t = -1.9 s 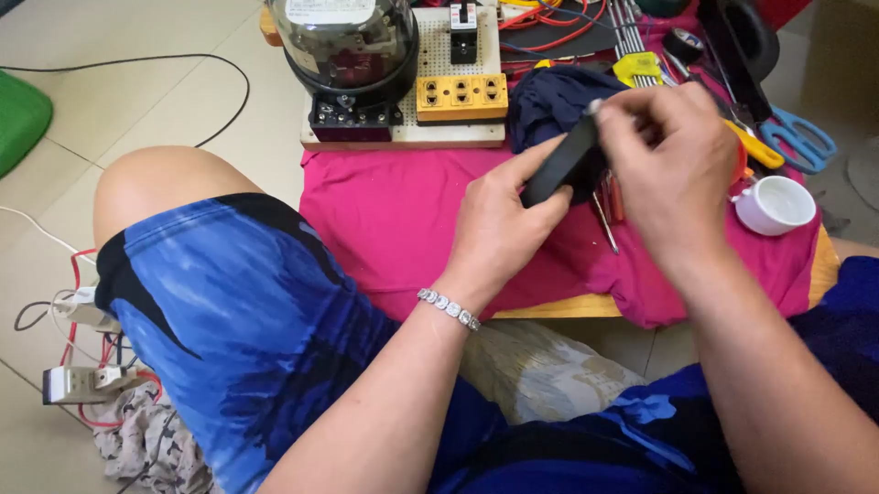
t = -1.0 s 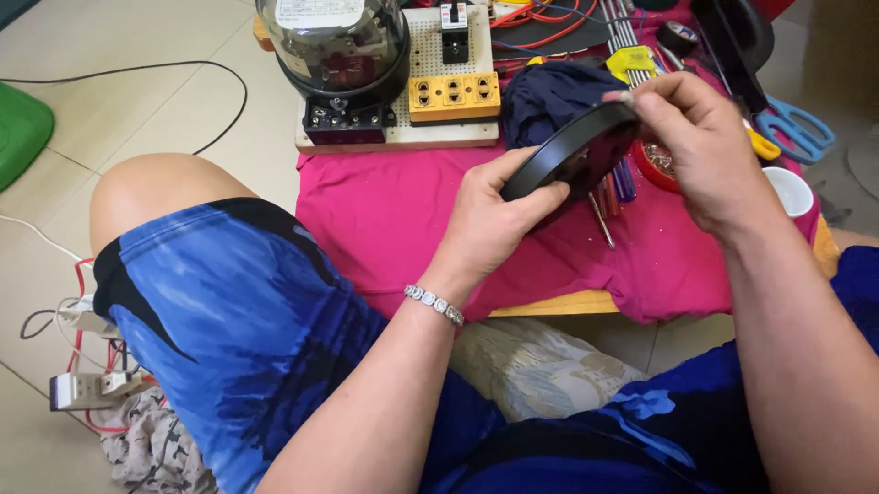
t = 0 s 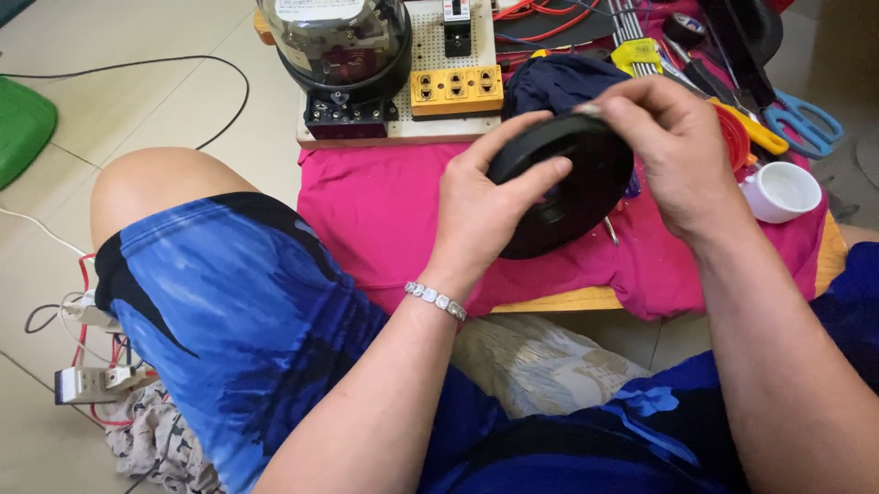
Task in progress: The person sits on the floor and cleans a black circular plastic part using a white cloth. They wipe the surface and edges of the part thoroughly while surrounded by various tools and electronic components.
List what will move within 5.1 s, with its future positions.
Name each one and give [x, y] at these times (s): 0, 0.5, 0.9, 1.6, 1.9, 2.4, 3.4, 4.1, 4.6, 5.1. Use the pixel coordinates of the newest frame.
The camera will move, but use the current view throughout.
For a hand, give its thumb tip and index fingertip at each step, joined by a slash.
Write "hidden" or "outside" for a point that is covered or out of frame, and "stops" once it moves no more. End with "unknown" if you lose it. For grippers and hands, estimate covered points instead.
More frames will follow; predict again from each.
black circular plastic part: [563, 187] [575, 226] [567, 208] [534, 227] [560, 190] [540, 173] [576, 208] [576, 211] [585, 214] [590, 225]
small white cloth wad: [586, 108] [567, 145] [586, 120] [513, 145] [489, 177] [526, 174] [621, 139] [604, 143] [620, 145] [620, 144]
left hand: [558, 170]/[547, 121] [569, 200]/[568, 181] [543, 178]/[541, 159] [487, 140]/[527, 166] [465, 140]/[509, 145] [475, 138]/[487, 132] [529, 154]/[526, 142] [546, 181]/[549, 169] [568, 197]/[568, 173] [558, 189]/[565, 165]
right hand: [613, 106]/[599, 107] [584, 138]/[575, 140] [600, 113]/[605, 110] [527, 155]/[524, 147] [503, 194]/[502, 184] [537, 184]/[540, 179] [634, 141]/[630, 139] [620, 146]/[622, 143] [636, 142]/[635, 145] [635, 140]/[643, 143]

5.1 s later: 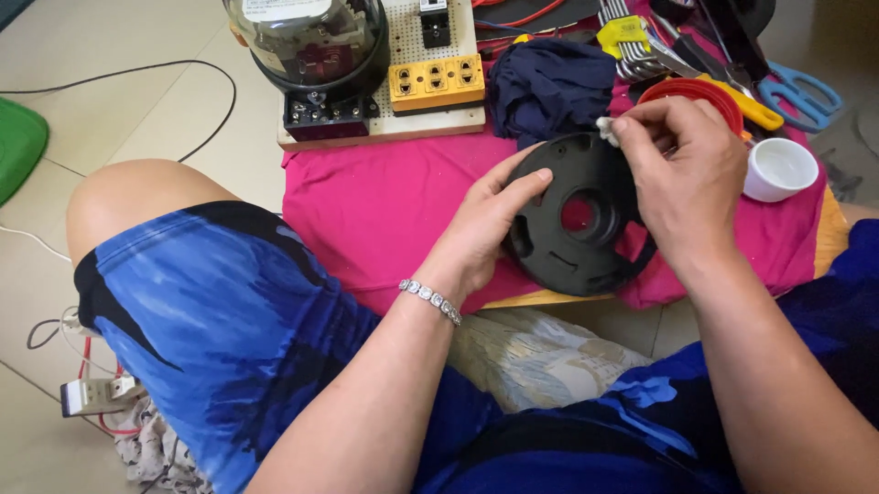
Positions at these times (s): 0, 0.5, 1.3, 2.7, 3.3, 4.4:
black circular plastic part: [578, 214] [557, 204] [549, 170] [546, 177] [555, 192] [551, 193]
small white cloth wad: [606, 129] [573, 137] [578, 104] hidden [566, 130] hidden
left hand: [543, 179]/[551, 153] [536, 170]/[535, 135] [546, 160]/[534, 105] [531, 155]/[517, 108] [552, 163]/[540, 117] [554, 161]/[545, 117]
right hand: [620, 125]/[629, 126] [578, 152]/[576, 127] [591, 107]/[595, 111] [559, 118]/[550, 113] [575, 127]/[573, 125] [579, 130]/[576, 124]

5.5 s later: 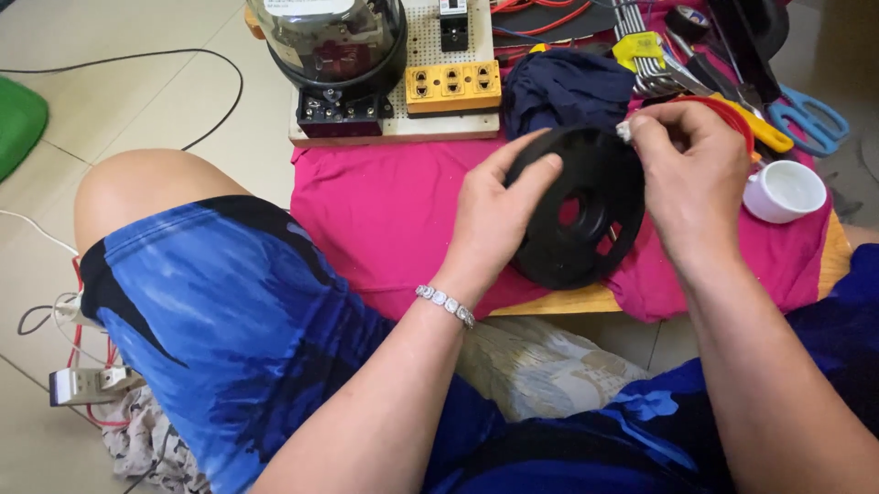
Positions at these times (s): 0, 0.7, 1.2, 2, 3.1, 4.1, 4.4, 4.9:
black circular plastic part: [574, 209] [576, 237] [588, 163] [561, 175] [552, 182] [549, 186] [548, 193] [556, 196]
small white cloth wad: [624, 130] [574, 153] [629, 114] [560, 121] [549, 105] [538, 150] [537, 116] [544, 120]
left hand: [549, 168]/[548, 140] [581, 190]/[566, 179] [520, 144]/[479, 128] [506, 119]/[571, 126] [490, 126]/[553, 124] [494, 125]/[539, 123] [517, 133]/[550, 143] [525, 143]/[556, 163]
right hand: [642, 123]/[638, 121] [590, 146]/[582, 147] [650, 109]/[647, 96] [571, 112]/[582, 109] [562, 108]/[571, 107] [551, 145]/[550, 144] [550, 111]/[546, 107] [560, 110]/[568, 121]

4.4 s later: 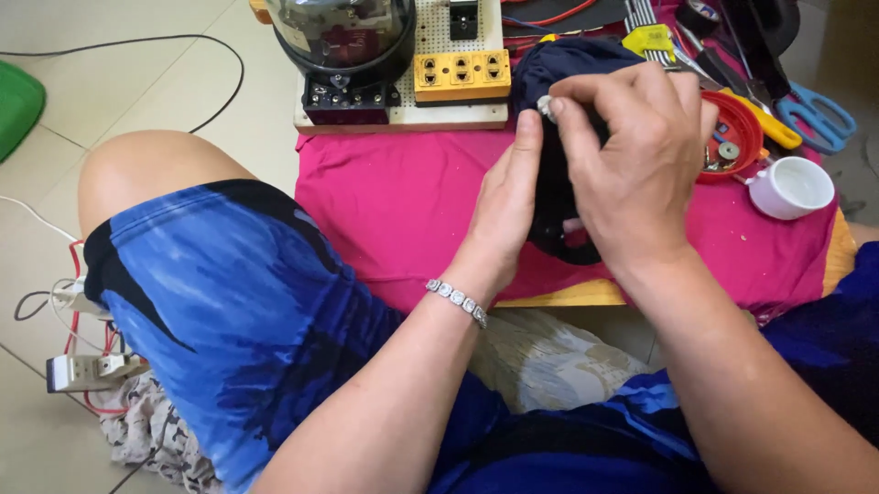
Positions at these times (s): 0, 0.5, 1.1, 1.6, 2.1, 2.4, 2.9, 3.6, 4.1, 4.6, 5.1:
black circular plastic part: [555, 185] [562, 189] [553, 181] [544, 210] [530, 203] [523, 222] [548, 213] [530, 219] stops
small white cloth wad: [545, 106] [551, 110] [554, 128] [538, 115] [521, 138] [506, 163] [552, 149] [533, 156] [524, 166] stops
left hand: [524, 123]/[557, 134] [532, 134]/[563, 155] [515, 130]/[543, 137] [521, 129]/[542, 131] [501, 134]/[522, 145] [485, 139]/[522, 172] [479, 155]/[525, 176] [478, 165]/[520, 175] [488, 172]/[517, 177] stops
right hand: [558, 100]/[554, 96] [568, 100]/[576, 112] [570, 125]/[568, 131] [529, 122]/[534, 95] [524, 141]/[529, 139] [516, 166]/[518, 160] [554, 153]/[556, 144] [540, 158]/[546, 155] [529, 166]/[532, 165] stops

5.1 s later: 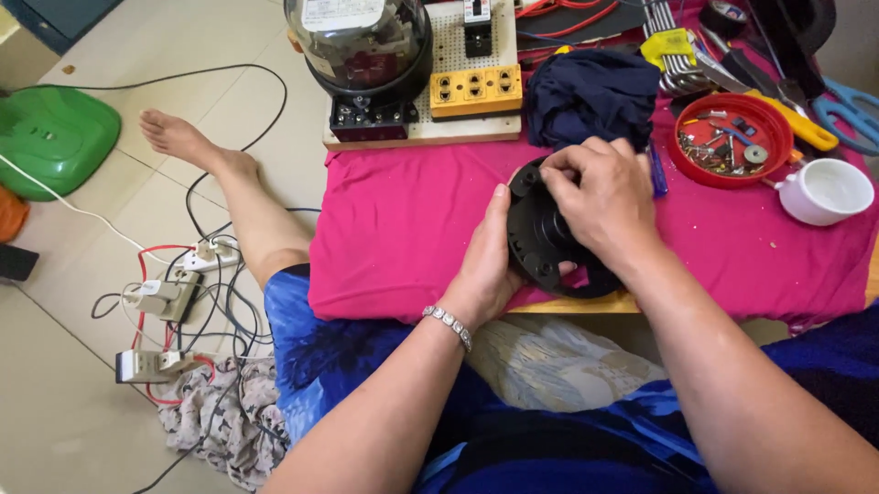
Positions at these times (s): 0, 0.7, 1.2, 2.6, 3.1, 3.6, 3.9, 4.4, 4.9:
black circular plastic part: [549, 231] [553, 234] [550, 238] [545, 229] [541, 230] [540, 232] [526, 201] [514, 168] [523, 157]
small white cloth wad: [541, 172] [541, 176] [539, 175] [507, 204] [506, 206] [508, 214] [522, 203] [496, 208] [500, 206]
left hand: [500, 177]/[531, 185] [495, 181]/[530, 189] [498, 183]/[533, 193] [487, 186]/[532, 192] [482, 188]/[535, 192] [482, 179]/[527, 183] [475, 165]/[493, 163] [442, 166]/[486, 158] [487, 164]/[481, 147]
right hand: [546, 175]/[550, 172] [546, 175]/[552, 173] [543, 179]/[549, 181] [516, 211]/[516, 213] [520, 211]/[517, 208] [517, 224]/[526, 224] [543, 217]/[545, 208] [523, 218]/[508, 206] [512, 209]/[498, 200]

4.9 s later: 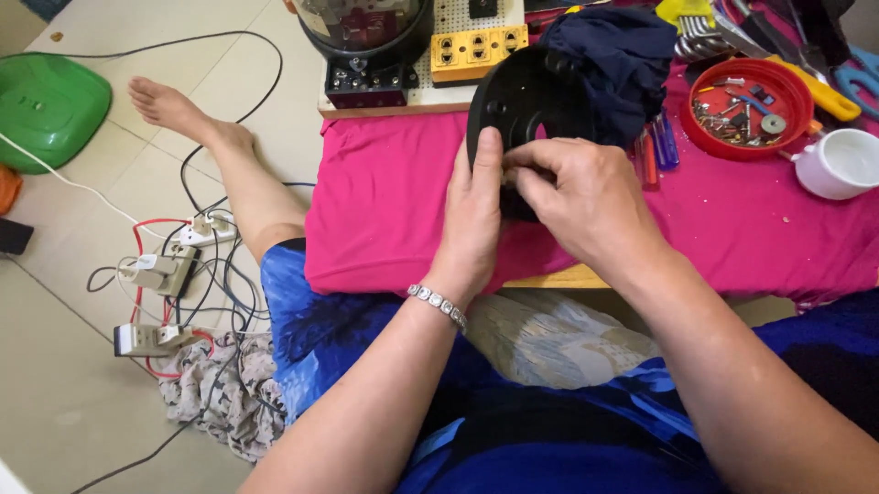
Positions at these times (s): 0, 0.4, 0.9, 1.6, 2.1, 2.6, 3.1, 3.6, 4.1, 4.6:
black circular plastic part: [532, 123] [520, 117] [502, 124] [520, 118] [537, 112] [519, 110] [533, 129] [527, 126] [515, 129] [517, 120]
small white cloth wad: [507, 176] [521, 180] [521, 198] [537, 175] [547, 169] [566, 146] [583, 137] [588, 134] [592, 147] [575, 168]
left hand: [494, 129]/[487, 113] [468, 125]/[478, 109] [435, 115]/[462, 109] [477, 118]/[482, 105] [511, 124]/[503, 89] [481, 116]/[492, 98] [481, 114]/[493, 106] [454, 118]/[489, 105] [435, 108]/[468, 114] [457, 102]/[478, 107]
right hand: [519, 179]/[505, 170] [535, 185]/[529, 173] [534, 202]/[521, 191] [543, 178]/[550, 171] [556, 171]/[564, 170] [573, 147]/[585, 149] [588, 141]/[594, 135] [601, 141]/[601, 133] [605, 152]/[595, 138] [582, 175]/[581, 167]

